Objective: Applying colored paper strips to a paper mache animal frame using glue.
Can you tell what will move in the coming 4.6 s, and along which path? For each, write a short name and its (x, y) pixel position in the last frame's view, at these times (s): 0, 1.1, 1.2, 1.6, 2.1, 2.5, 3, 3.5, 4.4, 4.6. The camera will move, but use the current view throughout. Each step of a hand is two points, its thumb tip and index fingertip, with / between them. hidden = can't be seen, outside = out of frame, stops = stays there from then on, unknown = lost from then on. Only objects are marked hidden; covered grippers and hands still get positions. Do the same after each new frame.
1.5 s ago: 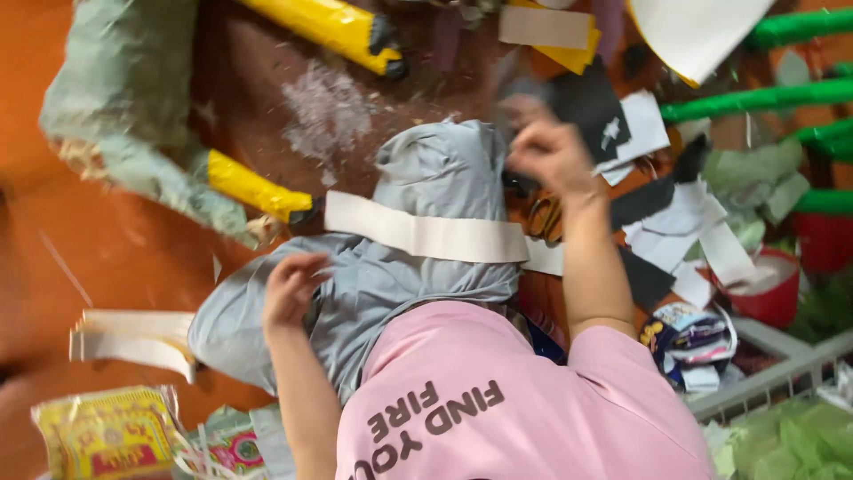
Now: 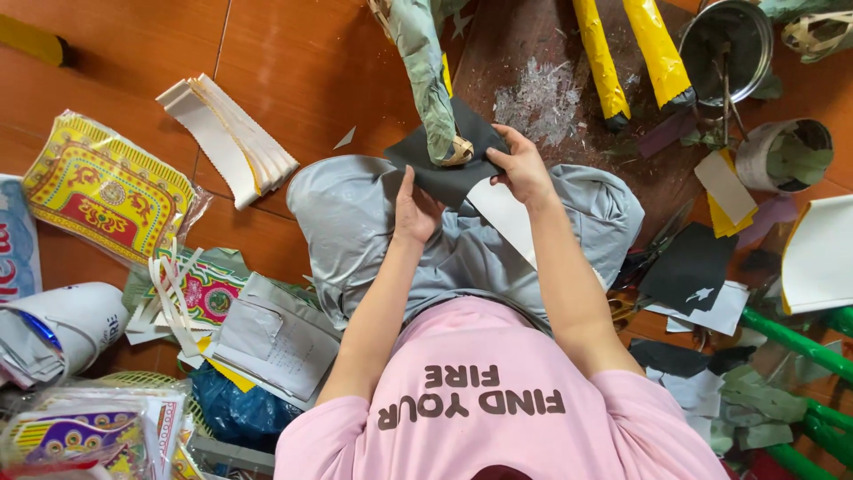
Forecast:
paper mache animal frame: (420, 33) (411, 15) (406, 16) (413, 2) outside outside outside outside (421, 57) (421, 59)
black paper piece: (446, 167) (423, 149) (421, 149) (420, 146) (442, 164) (448, 165) (476, 133) (465, 168) (451, 178) (450, 183)
left hand: (411, 168)/(421, 158) (436, 165)/(431, 149) (438, 158)/(436, 143) (432, 152)/(435, 139) (428, 135)/(429, 129) (432, 138)/(433, 125) (447, 110)/(444, 96) (451, 148)/(447, 134) (435, 158)/(449, 145) (445, 163)/(450, 146)
right hand: (486, 151)/(486, 127) (447, 142)/(453, 140) (446, 138)/(453, 136) (446, 134)/(454, 129) (436, 138)/(445, 133) (431, 130)/(452, 129) (483, 185)/(473, 164) (462, 155)/(464, 133) (415, 139)/(443, 77) (409, 129)/(446, 69)

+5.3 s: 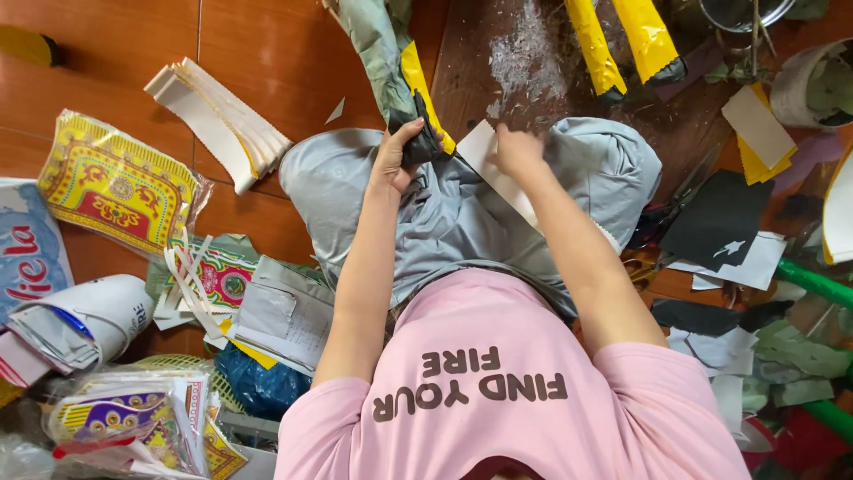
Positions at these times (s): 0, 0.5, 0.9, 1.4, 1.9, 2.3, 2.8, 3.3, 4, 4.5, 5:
paper mache animal frame: (367, 24) (375, 3) outside outside outside outside outside outside outside stops
black paper piece: (418, 141) (416, 142) (418, 146) (417, 137) (433, 132) (434, 119) (440, 130) (434, 134) (443, 122) stops
yellow paper strip with white back: (504, 176) (497, 143) (567, 145) (744, 44) (695, 62) outside (546, 149) (539, 141) (547, 90) (543, 111) (545, 114)
left hand: (419, 122)/(423, 118) (417, 124)/(423, 122) (414, 128)/(420, 123) (407, 117)/(420, 121) (420, 113)/(430, 112) (423, 94)/(428, 88) (433, 93)/(441, 80) (381, 96)/(401, 101) (405, 106)/(407, 110) (404, 101)/(375, 83) (437, 98)/(421, 78)
right hand: (487, 159)/(500, 137) (504, 135)/(511, 144) (582, 139)/(577, 121) outside outside (697, 7)/outside (434, 115)/(413, 102) (439, 120)/(410, 108) (483, 91)/(487, 88) (470, 77)/(473, 65) (474, 74)/(474, 67)

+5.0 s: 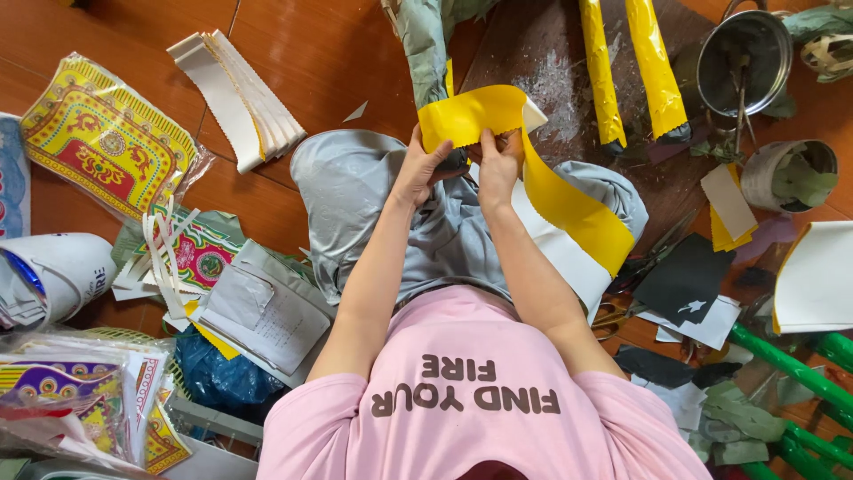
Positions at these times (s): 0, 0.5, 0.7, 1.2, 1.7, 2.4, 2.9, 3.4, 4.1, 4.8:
paper mache animal frame: (440, 16) (437, 13) (441, 15) (435, 25) (448, 20) (449, 14) (456, 11) (455, 15) (461, 25) (456, 25)
black paper piece: (452, 164) (452, 163) (457, 164) (452, 168) (456, 175) (452, 180) (449, 183) (459, 181) (456, 187) (452, 193)
yellow paper strip with white back: (546, 180) (581, 73) (582, 124) (563, 125) (532, 132) (523, 91) (467, 119) (522, 109) (529, 144) (444, 148)
left hand: (450, 141)/(437, 117) (455, 143)/(438, 119) (461, 144)/(444, 121) (414, 130)/(454, 131) (422, 156)/(388, 130) (481, 132)/(463, 88) (454, 148)/(448, 131) (463, 143)/(455, 131) (430, 137)/(460, 145) (387, 122)/(329, 101)
right hand: (488, 127)/(489, 120) (619, 82)/(585, 108) (490, 146)/(490, 117) (429, 123)/(468, 92) (442, 127)/(437, 121) (503, 121)/(470, 108) (478, 118)/(478, 107) (600, 107)/(582, 113) (437, 114)/(480, 86) (435, 114)/(431, 119)

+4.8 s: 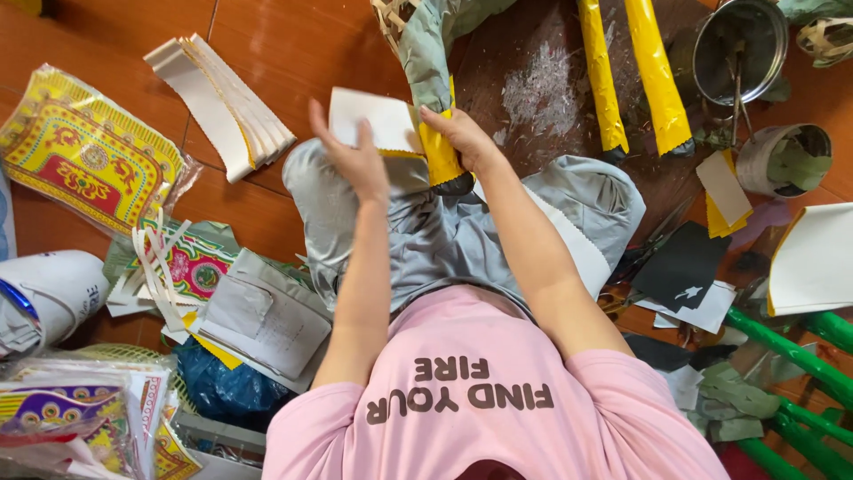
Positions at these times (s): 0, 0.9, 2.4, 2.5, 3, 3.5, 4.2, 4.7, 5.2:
paper mache animal frame: (440, 16) (429, 134) outside outside outside outside outside outside outside
black paper piece: (454, 185) (454, 185) (454, 185) (454, 185) (454, 185) (454, 185) (454, 185) (454, 185) (436, 201)
yellow paper strip with white back: (433, 144) (426, 151) (460, 102) (464, 100) (468, 96) (432, 129) (423, 163) (431, 92) (430, 109)
left hand: (373, 120)/(312, 102) (431, 39)/(414, 20) (434, 118)/(425, 102) (438, 122)/(422, 100) (444, 127)/(418, 99) (453, 135)/(423, 99) (396, 26)/outside (416, 99)/(426, 91) (424, 99)/(434, 99)
right hand: (422, 110)/(419, 114) (447, 144)/(454, 112) (502, 88)/(502, 77) (514, 88)/(518, 72) (467, 119)/(465, 100) (421, 65)/(405, 88) (401, 110)/(422, 73) (454, 74)/(448, 78) (419, 183)/(446, 135)

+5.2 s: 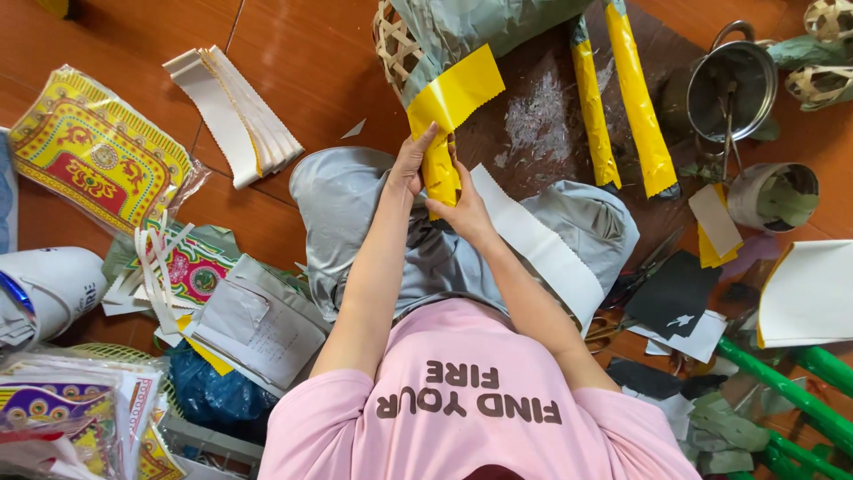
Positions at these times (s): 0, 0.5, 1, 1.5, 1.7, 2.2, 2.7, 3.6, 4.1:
paper mache animal frame: (493, 20) (484, 26) (490, 23) (483, 23) (486, 23) (484, 28) (479, 27) (499, 5) (512, 10)
black paper piece: (443, 219) (444, 219) (455, 221) (455, 220) (454, 219) (452, 220) (468, 229) stops
yellow paper strip with white back: (440, 133) (442, 142) (445, 141) (442, 148) (446, 148) (446, 154) (443, 149) (444, 161) (455, 171)
left hand: (435, 124)/(443, 125) (450, 131)/(441, 125) (450, 134)/(440, 128) (436, 123)/(451, 132) (440, 130)/(451, 137) (446, 140)/(450, 141) (455, 141)/(447, 133) (418, 126)/(444, 126) (407, 113)/(409, 106)
right hand: (426, 202)/(453, 158) (426, 196)/(456, 154) (468, 107)/(465, 103) (449, 208)/(457, 181) (449, 199)/(454, 177) (450, 197)/(457, 179) (449, 181)/(480, 143) (425, 77)/(413, 99) (439, 87)/(423, 104)

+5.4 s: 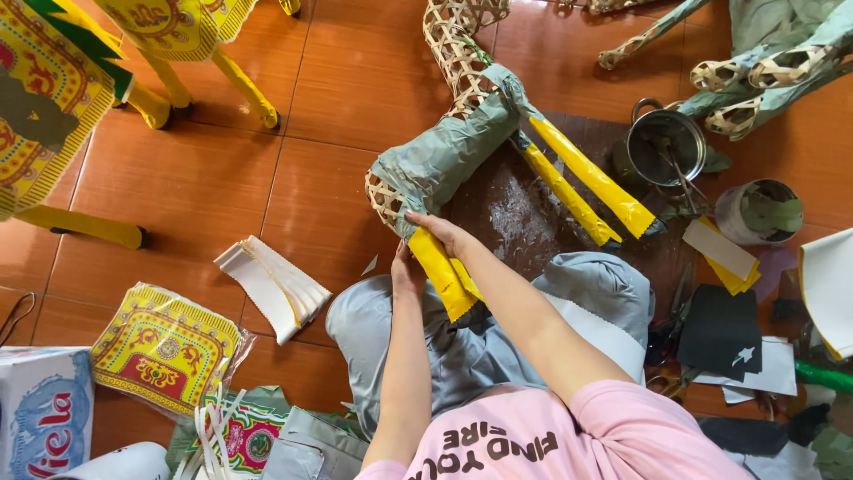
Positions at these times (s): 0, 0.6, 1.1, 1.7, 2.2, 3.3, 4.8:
paper mache animal frame: (450, 149) (448, 147) (437, 132) (281, 155) (259, 183) (352, 221) (352, 221)
black paper piece: (468, 316) (468, 316) (461, 264) (431, 275) (401, 282) (365, 303) (365, 303)
yellow paper strip with white back: (440, 273) (449, 266) (429, 217) (388, 222) (357, 228) (355, 242) (355, 242)
yellow paper strip with white back: (600, 333) (600, 333) (600, 333) (600, 333) (600, 333) (486, 331) (503, 360)
left hand: (404, 238)/(411, 226) (385, 234)/(422, 228) (395, 249)/(394, 239) (338, 250)/(291, 208) (301, 282)/(274, 246) (467, 335)/(471, 307) (494, 345)/(486, 342)
right hand: (407, 212)/(402, 225) (433, 240)/(427, 240) (426, 198)/(416, 221) (414, 219)/(389, 203) (369, 245)/(366, 201) (503, 342)/(495, 315) (501, 343)/(502, 345)

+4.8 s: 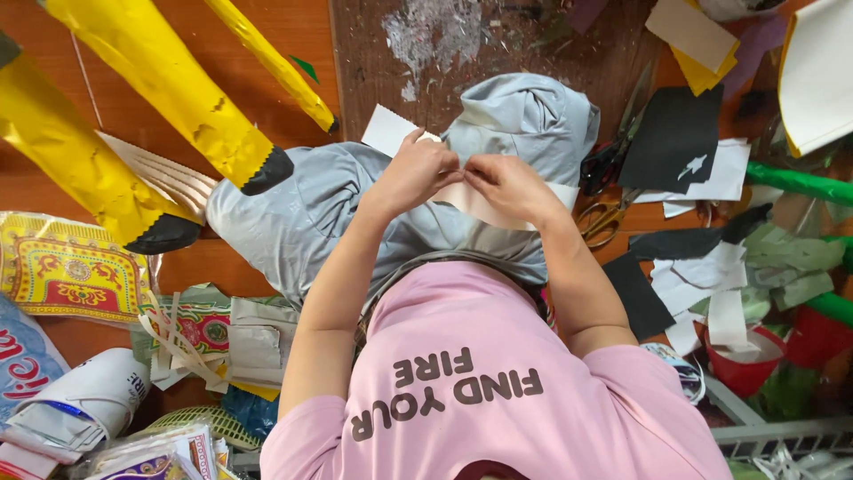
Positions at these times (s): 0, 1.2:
yellow paper strip with white back: (469, 197) (449, 149)
left hand: (459, 178)/(449, 175) (419, 129)/(444, 137)
right hand: (466, 176)/(468, 177) (376, 293)/(380, 286)

